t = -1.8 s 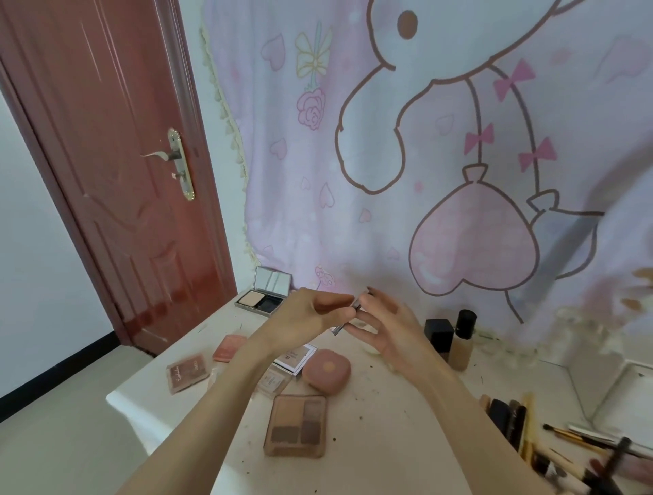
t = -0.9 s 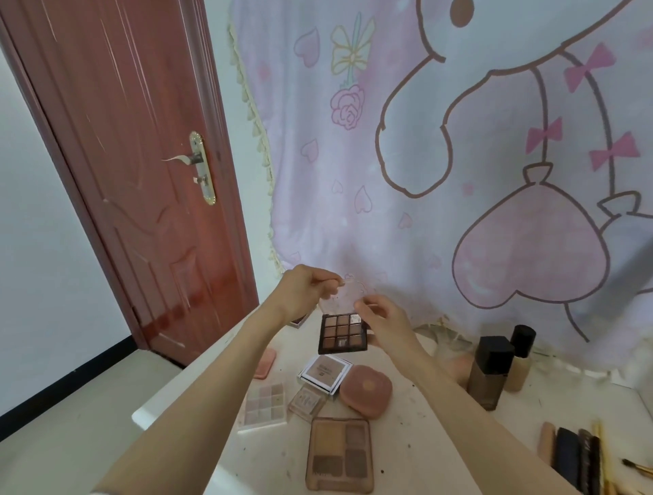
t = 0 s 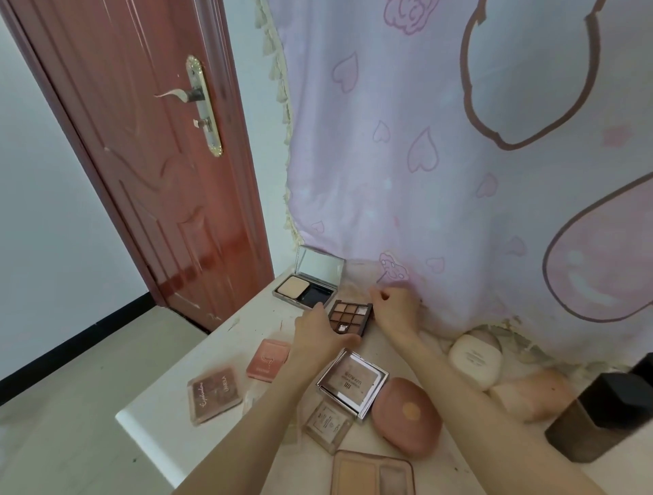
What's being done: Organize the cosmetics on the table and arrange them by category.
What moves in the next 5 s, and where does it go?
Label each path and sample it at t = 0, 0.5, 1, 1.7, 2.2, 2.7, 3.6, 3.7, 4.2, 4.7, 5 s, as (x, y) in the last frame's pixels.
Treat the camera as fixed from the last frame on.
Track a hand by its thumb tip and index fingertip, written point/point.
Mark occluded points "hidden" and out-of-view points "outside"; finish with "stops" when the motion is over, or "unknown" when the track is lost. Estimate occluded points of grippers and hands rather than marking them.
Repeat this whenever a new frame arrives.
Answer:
round pink powder compact: (406, 415) (406, 415) (406, 415) (396, 418) (433, 386) (418, 410) (419, 420) (420, 419) (412, 415) (395, 405) (406, 363)
left hand: (358, 339)/(330, 323) (349, 330)/(322, 303) (341, 320)/(325, 302) (365, 408)/(379, 385) (408, 399)/(394, 357) (420, 435)/(417, 367) (410, 429)/(430, 377) (411, 428)/(431, 377) (390, 390)/(431, 370) (397, 322)/(414, 314) (407, 362)/(374, 317)
right hand: (374, 291)/(376, 312) (381, 291)/(375, 298) (373, 299)/(379, 296) (384, 419)/(397, 400) (436, 387)/(433, 392) (441, 400)/(400, 377) (439, 404)/(402, 397) (441, 406)/(406, 395) (432, 402)/(404, 379) (411, 356)/(400, 357) (429, 326)/(422, 330)

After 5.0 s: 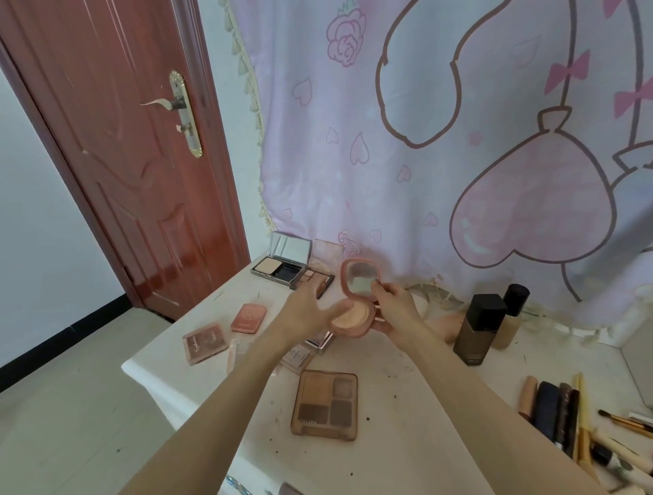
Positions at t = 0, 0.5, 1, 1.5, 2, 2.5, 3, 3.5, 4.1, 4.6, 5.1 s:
round pink powder compact: (354, 308) (347, 288) (347, 289) (350, 287) (352, 279) stops
brown contour palette with clear lid: (325, 405) (325, 405) (325, 405) (325, 405) (325, 405) (337, 404) (355, 368) (376, 363) (340, 331) (311, 313) (270, 261)
left hand: (352, 302)/(330, 276) (357, 302)/(324, 280) (352, 297)/(325, 274) (355, 295)/(328, 274) (327, 312)/(323, 293) (344, 432)/(341, 369) (373, 405)/(362, 327) (389, 394)/(390, 328) (309, 321)/(322, 304) (311, 305)/(294, 276) (263, 246)/(275, 256)
right hand: (370, 280)/(366, 285) (362, 260)/(356, 269) (364, 264)/(362, 275) (375, 265)/(369, 273) (355, 292)/(352, 286) (363, 370)/(355, 348) (379, 357)/(362, 396) (402, 327)/(362, 332) (365, 334)/(346, 317) (312, 318)/(308, 306) (267, 263)/(269, 267)

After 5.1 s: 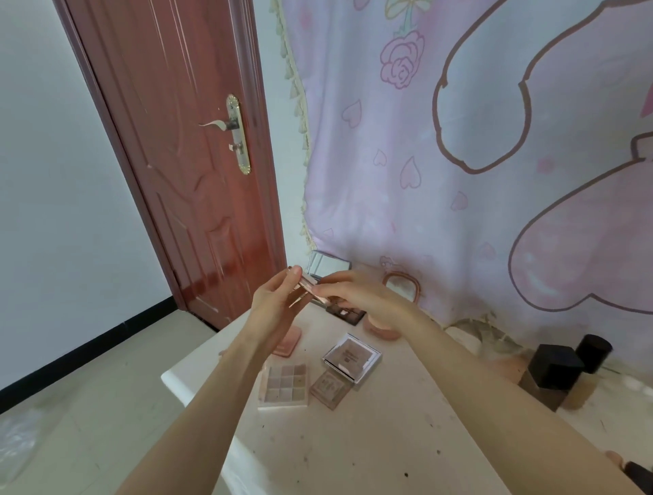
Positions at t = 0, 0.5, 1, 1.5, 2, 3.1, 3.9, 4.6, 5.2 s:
brown contour palette with clear lid: (309, 287) (290, 295) (279, 302) (279, 305) stops
silver square mirrored compact: (352, 358) (352, 358) (352, 358) (352, 358) (352, 358) (379, 351) (396, 351) (394, 347) (384, 351)
left hand: (303, 270)/(314, 280) (267, 280)/(281, 290) (275, 313)/(266, 307) (279, 323)/(263, 320) (272, 322)/(264, 310) (377, 375)/(381, 309) (396, 373)/(396, 330) (372, 345)/(393, 337) (384, 340)/(400, 344)
right hand: (306, 288)/(307, 292) (302, 273)/(300, 284) (311, 265)/(308, 274) (314, 269)/(310, 268) (325, 277)/(324, 273) (396, 341)/(381, 348) (408, 336)/(379, 336) (382, 360)/(389, 320) (359, 376)/(385, 322)

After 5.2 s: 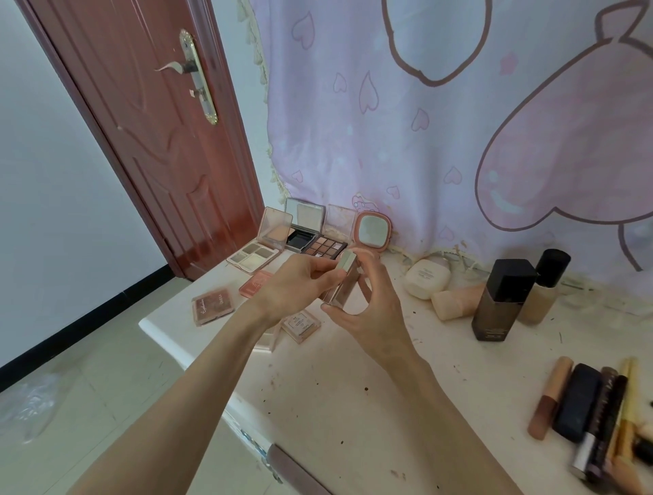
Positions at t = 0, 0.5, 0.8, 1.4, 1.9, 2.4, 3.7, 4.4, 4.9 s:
silver square mirrored compact: (343, 280) (339, 274) (341, 270) (349, 280) (359, 281) (348, 284) (292, 265) stops
small square highlighter case: (301, 325) (301, 325) (301, 325) (301, 325) (301, 325) (301, 325) (301, 325) (301, 325) (322, 338)
left hand: (344, 270)/(359, 272) (332, 259)/(333, 284) (328, 249)/(337, 260) (347, 248)/(364, 246) (354, 283)/(343, 261) (354, 308)/(337, 284) (296, 285)/(282, 263) (301, 289)/(304, 269) (326, 342)/(328, 306)
right hand: (320, 306)/(347, 254) (322, 303)/(349, 250) (326, 301)/(348, 254) (368, 271)/(369, 251) (379, 269)/(382, 266) (370, 272)/(371, 276) (318, 241)/(320, 240) (320, 274)/(318, 270) (344, 332)/(335, 317)

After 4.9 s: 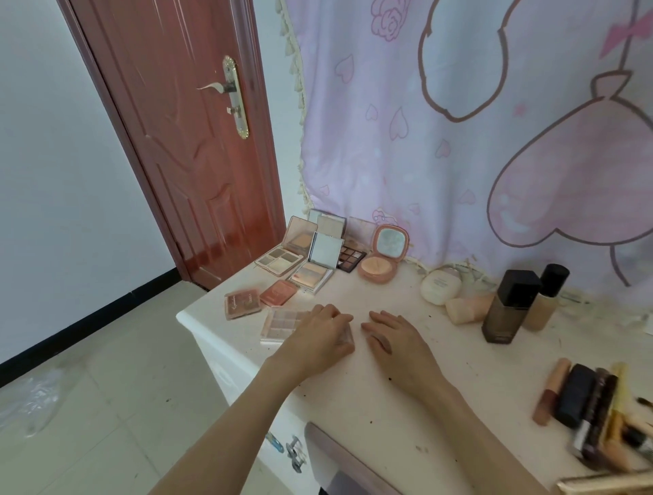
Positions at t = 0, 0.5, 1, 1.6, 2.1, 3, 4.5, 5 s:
small square highlighter case: (346, 336) (360, 310) (381, 310) (398, 314) (395, 318) (353, 290) (345, 279) (345, 279)
clear nine-pan pastel palette: (281, 327) (281, 327) (281, 327) (281, 327) (281, 327) (281, 327) (281, 327) (311, 332)
left hand: (352, 338)/(353, 307) (350, 300)/(356, 294) (366, 312)/(367, 295) (398, 324)/(402, 292) (384, 302)/(392, 293) (358, 297)/(329, 272) (337, 293)/(331, 275) (326, 339)/(315, 315)
right hand: (368, 330)/(358, 317) (375, 322)/(374, 308) (395, 314)/(386, 308) (406, 303)/(384, 310) (405, 310)/(383, 306) (367, 284)/(365, 279) (365, 293)/(362, 280) (358, 337)/(357, 312)

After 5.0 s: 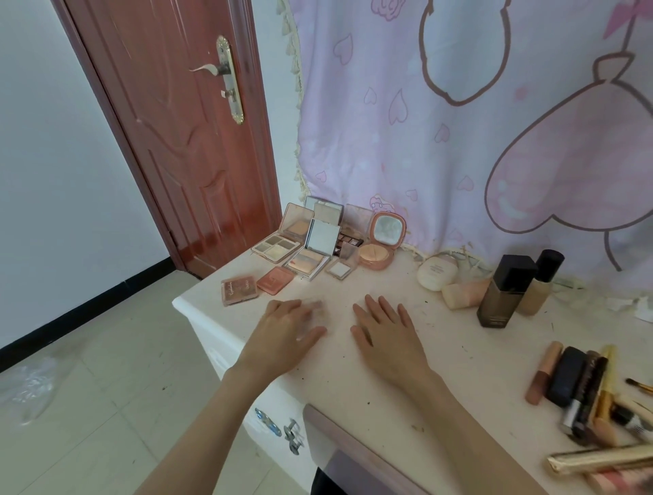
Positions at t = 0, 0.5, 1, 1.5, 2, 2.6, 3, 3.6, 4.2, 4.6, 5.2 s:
clear nine-pan pastel palette: (308, 317) (332, 316) (368, 299) (372, 304) (373, 298) (349, 297) (311, 313) (296, 252) (251, 253) (249, 258) (243, 265)
small coral blush case: (276, 280) (276, 280) (276, 280) (276, 280) (276, 280) (276, 280) (277, 280) (279, 279) (292, 295) stops
brownish-pink square blush case: (240, 290) (240, 290) (240, 290) (240, 290) (240, 290) (240, 290) (240, 290) (232, 287) (256, 303) stops
left hand: (323, 324)/(312, 301) (333, 329)/(333, 306) (372, 316)/(366, 296) (383, 333)/(384, 273) (389, 333)/(379, 259) (326, 286)/(328, 264) (295, 267)/(301, 256) (273, 291)/(275, 272) (263, 278)/(219, 248) (257, 272)/(223, 247) (247, 278)/(217, 252)
right hand: (355, 322)/(354, 298) (362, 317)/(348, 312) (380, 295)/(364, 284) (386, 288)/(357, 292) (390, 282)/(358, 283) (374, 293)/(362, 284) (338, 273)/(329, 274) (327, 236)/(323, 236) (279, 237)/(272, 232) (277, 238)/(274, 239) (274, 241)/(277, 251)

